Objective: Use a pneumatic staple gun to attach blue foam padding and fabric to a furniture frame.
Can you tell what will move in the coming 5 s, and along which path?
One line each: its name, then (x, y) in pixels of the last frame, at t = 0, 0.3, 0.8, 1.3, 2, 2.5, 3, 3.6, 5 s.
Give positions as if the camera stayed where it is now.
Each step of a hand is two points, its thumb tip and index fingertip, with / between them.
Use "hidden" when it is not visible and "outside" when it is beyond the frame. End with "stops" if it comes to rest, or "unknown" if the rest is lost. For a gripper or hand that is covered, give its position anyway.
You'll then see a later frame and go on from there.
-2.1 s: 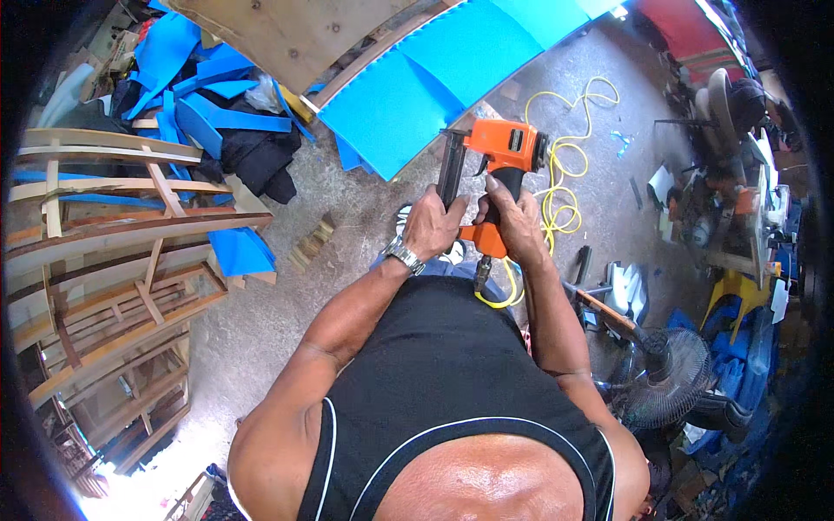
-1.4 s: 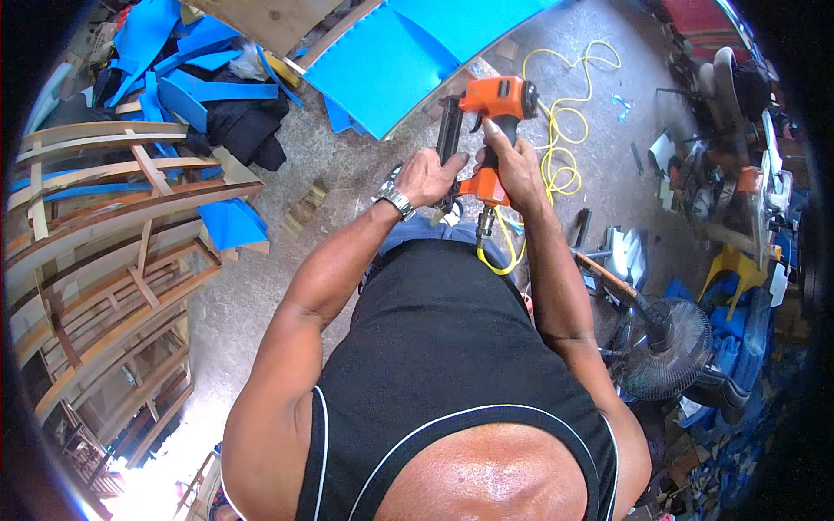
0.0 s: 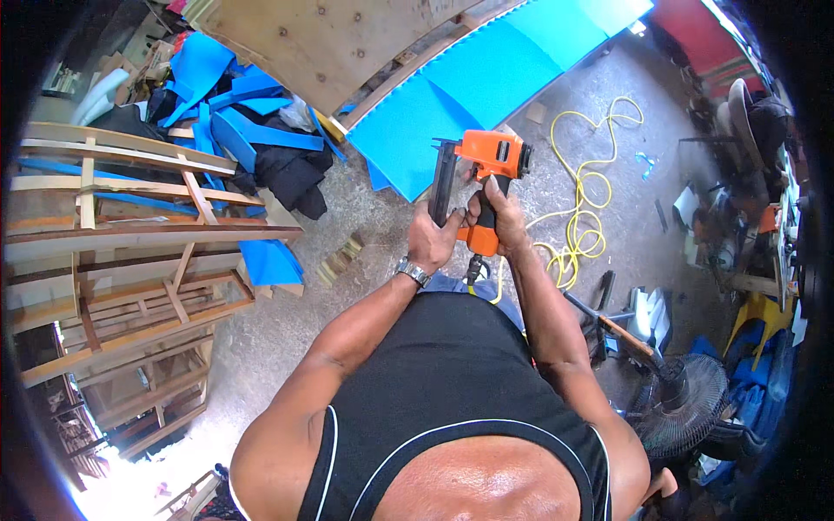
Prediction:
orange pneumatic staple gun with yellow hose: (485, 173) (491, 174) (530, 176) (542, 166) (566, 176) (557, 184) (532, 159) (487, 131) (326, 123)
brass-colored strip of staples: hidden hidden hidden hidden (507, 246) (499, 227) hidden hidden (446, 239)
left hand: (461, 212)/(443, 208) (461, 209)/(445, 205) (487, 206)/(482, 175) (482, 214)/(463, 195) (502, 263)/(497, 241) (493, 238)/(492, 221) (505, 194)/(504, 190) (478, 171)/(484, 170) (364, 137)/(405, 138)
right hand: (490, 180)/(475, 188) (493, 180)/(479, 190) (558, 185)/(520, 175) (566, 167)/(536, 168) (599, 189)/(557, 166) (591, 189)/(548, 163) (545, 159)/(517, 174) (525, 176)/(503, 179) (463, 252)/(462, 237)

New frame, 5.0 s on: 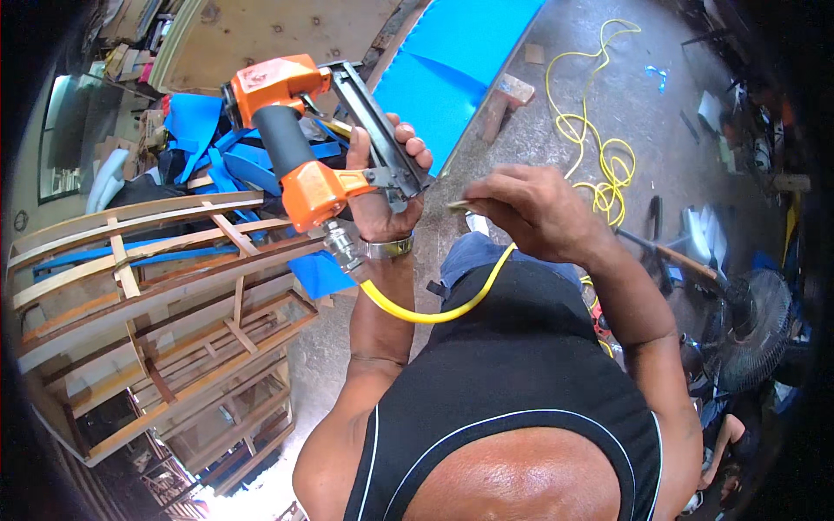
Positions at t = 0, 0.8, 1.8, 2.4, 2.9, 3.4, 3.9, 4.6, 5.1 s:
orange pneumatic staple gun with yellow hose: (306, 130) (349, 125) (378, 125) (492, 123) (497, 124) (502, 172) (512, 228) (526, 227) (460, 211)
left hand: (347, 130)/(389, 117) (385, 125)/(427, 128) (410, 145)/(446, 146) (471, 167)/(442, 150) (401, 147)/(408, 143) (427, 149)/(426, 140) (469, 125)/(460, 121) (389, 188)/(387, 182) (416, 170)/(417, 166)
right hand: (482, 214)/(476, 198) (474, 203)/(484, 200) (501, 153)/(482, 155) (484, 152)/(487, 157) (481, 152)/(489, 147) (487, 186)/(496, 193) (499, 239)/(510, 242) (518, 239)/(527, 242) (459, 229)/(469, 211)

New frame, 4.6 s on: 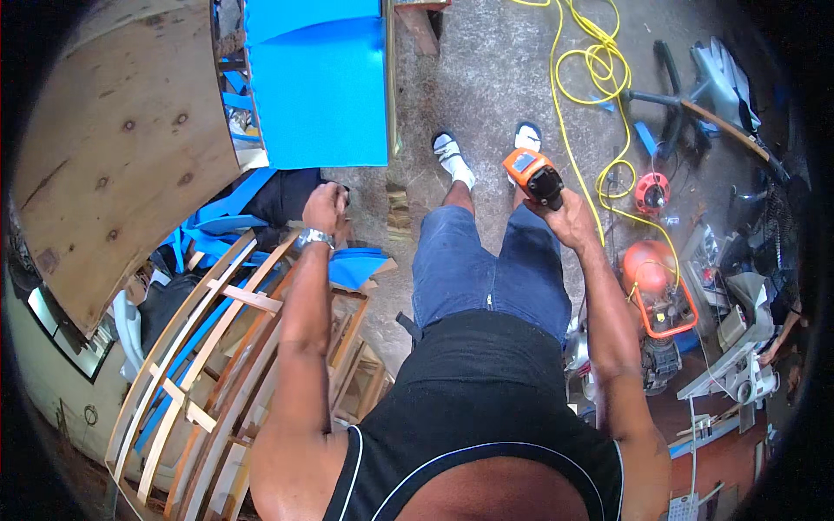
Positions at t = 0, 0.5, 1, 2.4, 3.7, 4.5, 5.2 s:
orange pneumatic staple gun with yellow hose: (533, 177) (440, 197) (411, 185) (425, 108) (518, 111) (426, 27) outside
left hand: (347, 199)/(342, 193) (363, 163)/(361, 159) (364, 166)/(362, 161) (366, 115)/(364, 118) outside unknown
right hand: (528, 204)/(541, 194) (449, 223)/(450, 191) (422, 210)/(422, 179) (415, 140)/(441, 123) (539, 139)/(534, 106) (453, 42)/(436, 17) outside

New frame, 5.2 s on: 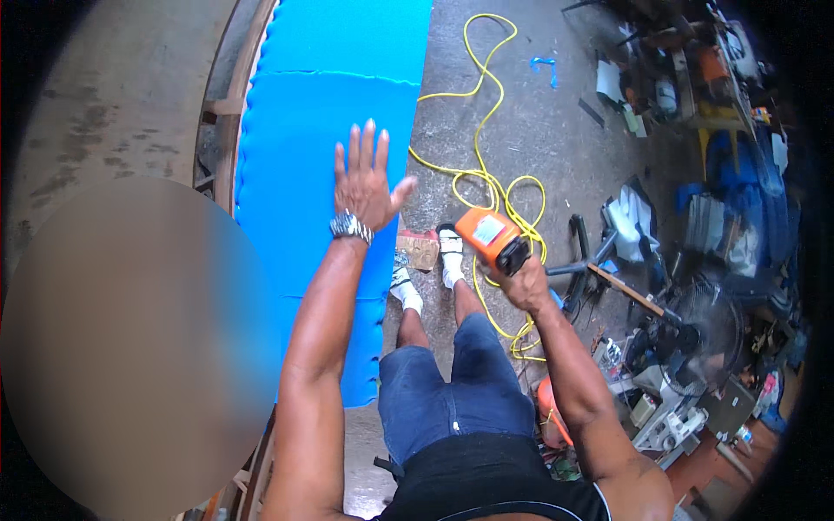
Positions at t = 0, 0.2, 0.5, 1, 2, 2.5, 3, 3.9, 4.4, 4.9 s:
orange pneumatic staple gun with yellow hose: (493, 240) (510, 204) (500, 196) (460, 106) (456, 154) (443, 210) (435, 245) (530, 260) (581, 177) (504, 101)
left hand: (411, 178)/(383, 133) (399, 110)/(379, 70) (401, 130)/(387, 93) (411, 135)/(391, 96) (407, 274)/(376, 242) (353, 295)/(322, 275) (354, 296)/(324, 274) (381, 266)/(368, 273) (316, 102)/(292, 106) (431, 49)/(429, 29)
right hand: (479, 274)/(486, 255) (494, 236)/(500, 216) (491, 222)/(498, 204) (464, 137)/(466, 124) (462, 190)/(467, 174) (455, 235)/(459, 220) (454, 272)/(448, 249) (547, 284)/(544, 256) (587, 198)/(587, 190) (512, 126)/(509, 111)

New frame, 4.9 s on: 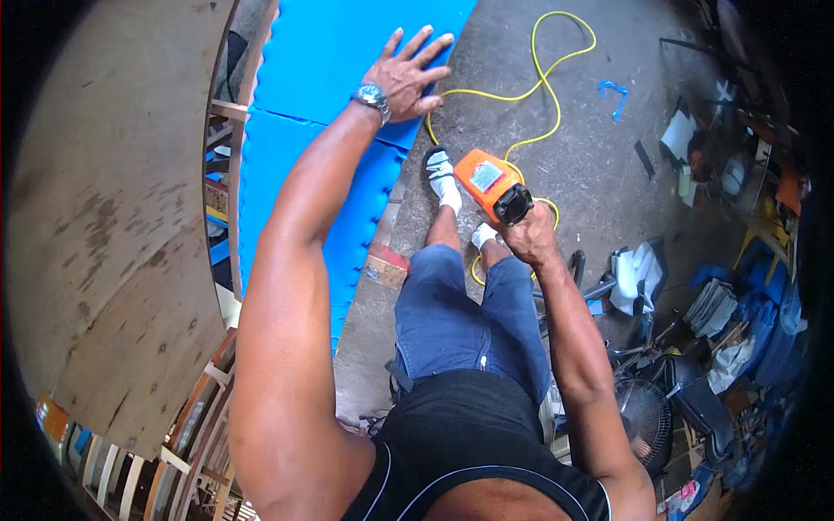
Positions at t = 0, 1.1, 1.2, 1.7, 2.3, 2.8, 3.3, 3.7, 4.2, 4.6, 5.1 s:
orange pneumatic staple gun with yellow hose: (493, 186) (509, 200) (547, 174) (568, 39) outside (535, 21) (521, 7) (509, 42) (492, 73) (478, 113) (493, 120)
left hand: (439, 97)/(447, 67) (447, 78)/(451, 43) (462, 56)/(460, 15) outside outside outside unknown
right hand: (486, 221)/(495, 198) (519, 229)/(523, 199) (542, 200)/(551, 179) (569, 59)/(571, 47) (528, 15)/(541, 13) (529, 49)/(536, 39) (523, 32)/(532, 28) (515, 68)/(524, 58) (508, 107)/(502, 78) (504, 144)/(488, 108) (523, 142)/(505, 103)

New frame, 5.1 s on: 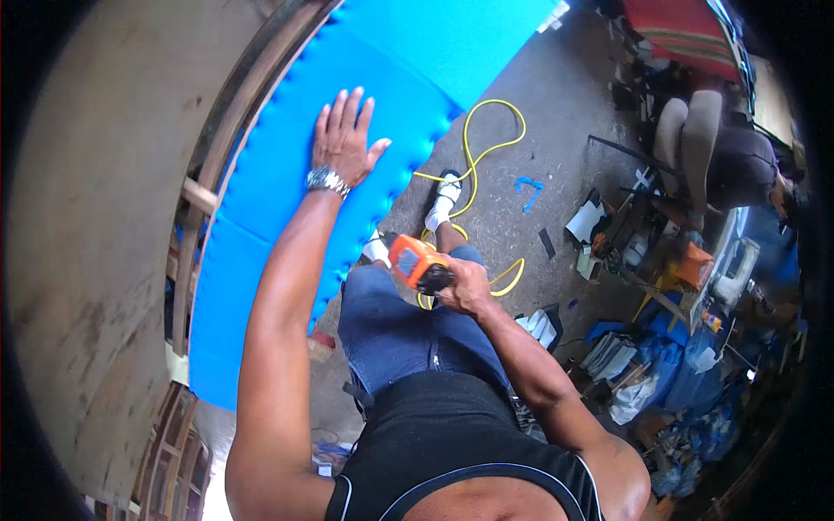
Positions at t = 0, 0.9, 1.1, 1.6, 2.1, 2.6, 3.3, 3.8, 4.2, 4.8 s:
orange pneumatic staple gun with yellow hose: (418, 263) (482, 137) (479, 142) (574, 123) (590, 36) (577, 34) (554, 62) (547, 89) (531, 110) (506, 131)
left hand: (386, 134)/(373, 98) (466, 85)/(477, 70) (482, 80)/(483, 68) (527, 57)/(541, 24) (525, 48)/(527, 14) (528, 37)/(529, 12) (473, 15)/outside stops
right hand: (437, 284)/(431, 250) (495, 163)/(493, 140) (496, 172)/(495, 147) (562, 137)/(569, 132) (585, 47)/(583, 47) (573, 46)/(574, 48) (551, 80)/(556, 78) (543, 106)/(546, 96) (533, 126)/(533, 108) (522, 155)/(517, 129)

